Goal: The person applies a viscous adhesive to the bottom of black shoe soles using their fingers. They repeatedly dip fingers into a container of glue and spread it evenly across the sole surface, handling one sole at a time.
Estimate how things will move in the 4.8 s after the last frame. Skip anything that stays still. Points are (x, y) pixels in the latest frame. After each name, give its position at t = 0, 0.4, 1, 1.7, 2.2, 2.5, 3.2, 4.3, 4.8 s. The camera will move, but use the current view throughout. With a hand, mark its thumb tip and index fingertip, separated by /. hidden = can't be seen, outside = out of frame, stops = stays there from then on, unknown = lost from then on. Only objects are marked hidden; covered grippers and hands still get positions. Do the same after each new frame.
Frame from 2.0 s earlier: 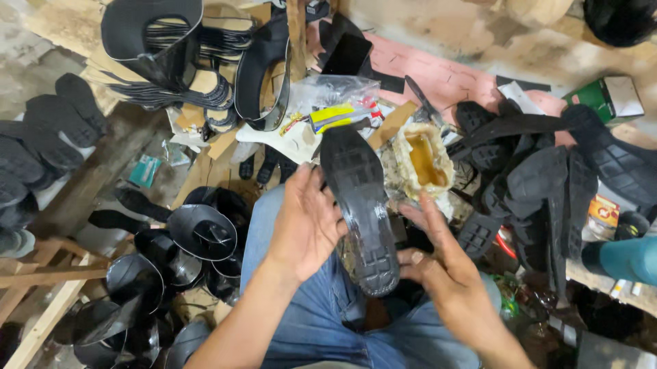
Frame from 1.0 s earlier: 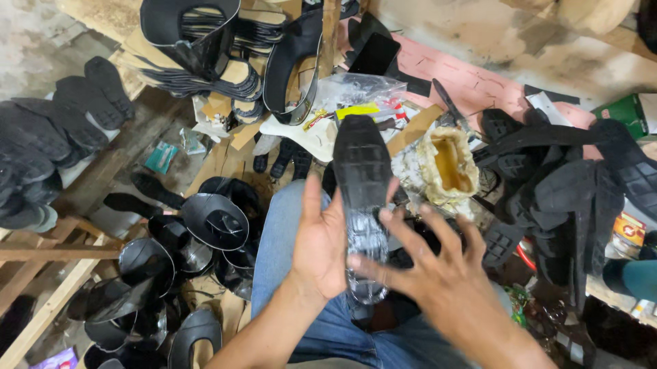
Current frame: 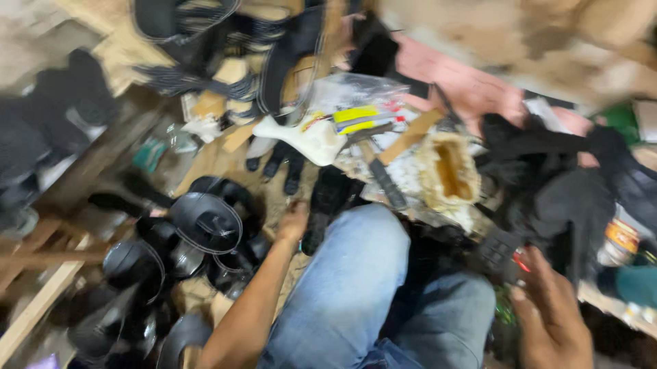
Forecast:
black rubber shoe sole: (592, 248) (592, 248) (597, 265) (516, 294) (373, 256) (379, 226) (435, 245) (410, 240) (420, 251)
left hand: (307, 189)/(304, 195) (267, 195)/(272, 188) (385, 224)/(393, 215) (492, 281)/(512, 251) (363, 256)/(371, 234) (365, 242)/(378, 218) (430, 247)/(439, 215) (403, 228)/(412, 205) (414, 246)/(427, 221)
right hand: (515, 293)/(537, 250) (579, 272)/(633, 246) (617, 265)/outside (572, 284)/(643, 245) (434, 197)/(442, 164) (478, 186)/(471, 169) (494, 260)/(489, 207) (457, 219)/(465, 191) (457, 280)/(446, 252)

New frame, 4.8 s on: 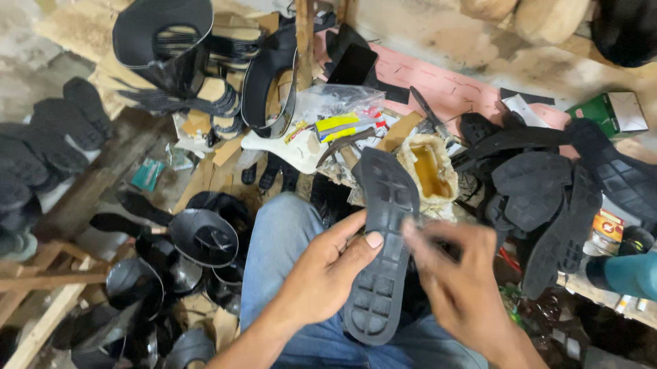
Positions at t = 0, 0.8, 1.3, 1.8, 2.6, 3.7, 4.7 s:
black rubber shoe sole: (383, 244) (372, 219) (333, 190) (369, 240) (339, 252) (369, 266) (349, 236)
left hand: (377, 240)/(392, 216) (377, 238)/(360, 184) (379, 238)/(319, 183) (376, 238)/(349, 174) (340, 268)/(343, 213) (372, 280)/(378, 206) (347, 250)/(340, 200)
right hand: (424, 271)/(408, 244) (435, 269)/(415, 262) (426, 286)/(403, 267) (410, 276)/(474, 226) (426, 174)/(435, 158) (422, 263)/(394, 254) (438, 179)/(443, 161)

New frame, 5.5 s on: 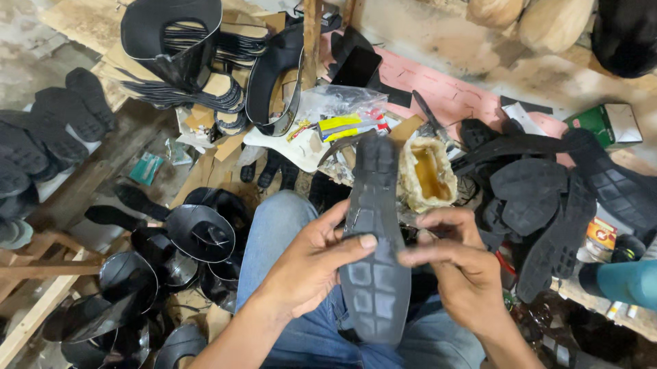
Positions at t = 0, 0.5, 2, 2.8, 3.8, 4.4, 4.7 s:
black rubber shoe sole: (375, 239) (372, 230) (352, 171) (391, 226) (358, 245) (387, 266) (371, 260)
left hand: (371, 254)/(378, 209) (380, 262)/(378, 197) (333, 206)/(309, 152) (393, 216)/(395, 189) (354, 246)/(351, 197) (381, 261)/(384, 202) (345, 202)/(377, 196)
right hand: (418, 244)/(403, 250) (431, 242)/(398, 227) (426, 216)/(441, 193) (417, 258)/(444, 199) (415, 185)/(424, 167) (454, 238)/(398, 203) (444, 271)/(375, 251)

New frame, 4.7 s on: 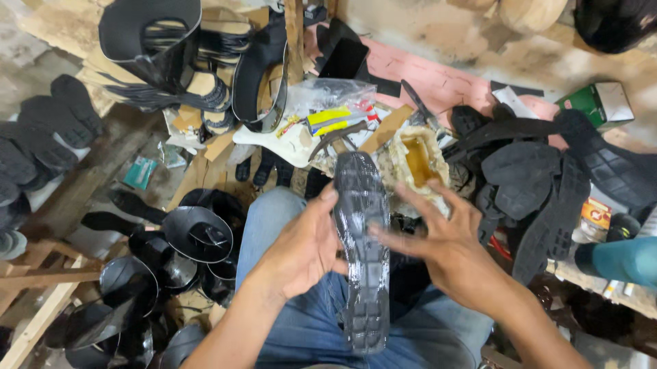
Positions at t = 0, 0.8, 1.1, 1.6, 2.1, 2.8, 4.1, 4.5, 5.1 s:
black rubber shoe sole: (363, 251) (363, 227) (353, 227) (339, 224) (308, 183) (344, 253) hidden hidden hidden
black rubber shoe sole: (521, 165) (521, 165) (521, 165) (521, 165) (521, 165) (521, 165) (521, 165) (534, 164) (462, 208)
left hand: (334, 194)/(367, 187) (308, 185)/(366, 169) (296, 181)/(360, 168) (277, 173)/(345, 152) (211, 158)/(315, 115) (287, 213)/(364, 202) (269, 197)/(275, 192) (235, 199)/(242, 193) (415, 244)/(421, 195)
right hand: (438, 258)/(367, 242) (433, 250)/(378, 214) (417, 271)/(350, 257) (359, 318)/(320, 314) (432, 268)/(426, 232) (437, 218)/(392, 190) (517, 233)/(576, 204) (491, 176)/(544, 128) (559, 188)/(576, 133)

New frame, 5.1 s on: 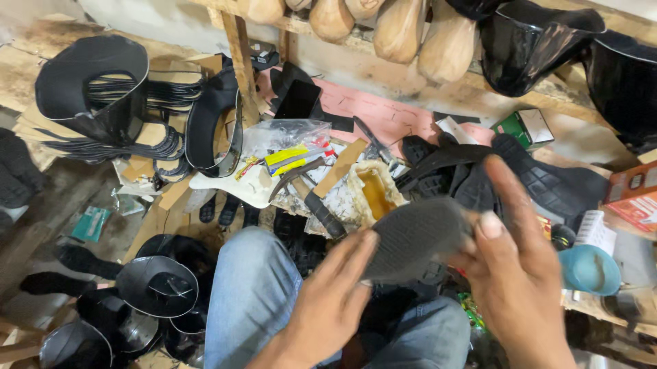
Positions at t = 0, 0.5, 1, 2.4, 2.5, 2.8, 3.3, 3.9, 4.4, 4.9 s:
black rubber shoe sole: (413, 240) (285, 255) (329, 268) (334, 272) (315, 256) (282, 236) (379, 227) (323, 289) (302, 290) (316, 301)
left hand: (370, 283)/(370, 234) (287, 284)/(279, 257) (315, 275)/(331, 255) (333, 303)/(330, 240) (324, 289)/(307, 228) (318, 276)/(254, 217) (318, 285)/(296, 214) (326, 270)/(317, 236) (303, 299)/(295, 245) (308, 316)/(322, 250)
right hand: (485, 222)/(494, 169) (366, 210)/(371, 198) (395, 228)/(392, 221) (382, 279)/(348, 274) (383, 286)/(349, 281) (371, 314)/(343, 300) (389, 286)/(392, 269) (352, 299)/(370, 236) (356, 224)/(364, 192) (376, 274)/(354, 248)

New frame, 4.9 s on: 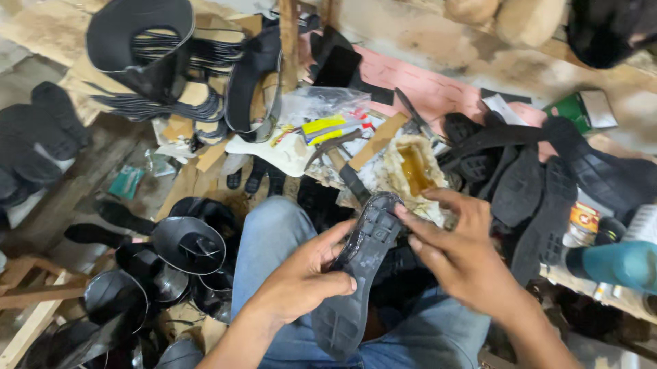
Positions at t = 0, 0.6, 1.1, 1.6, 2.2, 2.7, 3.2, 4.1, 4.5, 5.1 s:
black rubber shoe sole: (358, 273) (369, 269) (358, 246) (365, 252) (380, 250) (354, 216) (343, 203) (355, 207) (386, 249) (364, 226)
left hand: (353, 286)/(367, 223) (368, 284)/(383, 217) (355, 259)/(350, 218) (362, 265)/(367, 215) (375, 266)/(372, 207) (360, 238)/(344, 187) (364, 229)/(318, 175) (358, 217)/(332, 170) (384, 226)/(388, 197) (342, 194)/(338, 179)
right hand: (422, 252)/(404, 223) (432, 241)/(389, 226) (399, 198)/(413, 169) (412, 235)/(396, 202) (427, 251)/(398, 237) (427, 262)/(404, 251) (420, 267)/(397, 249) (425, 208)/(435, 194) (436, 250)/(411, 235) (405, 258)/(416, 209)

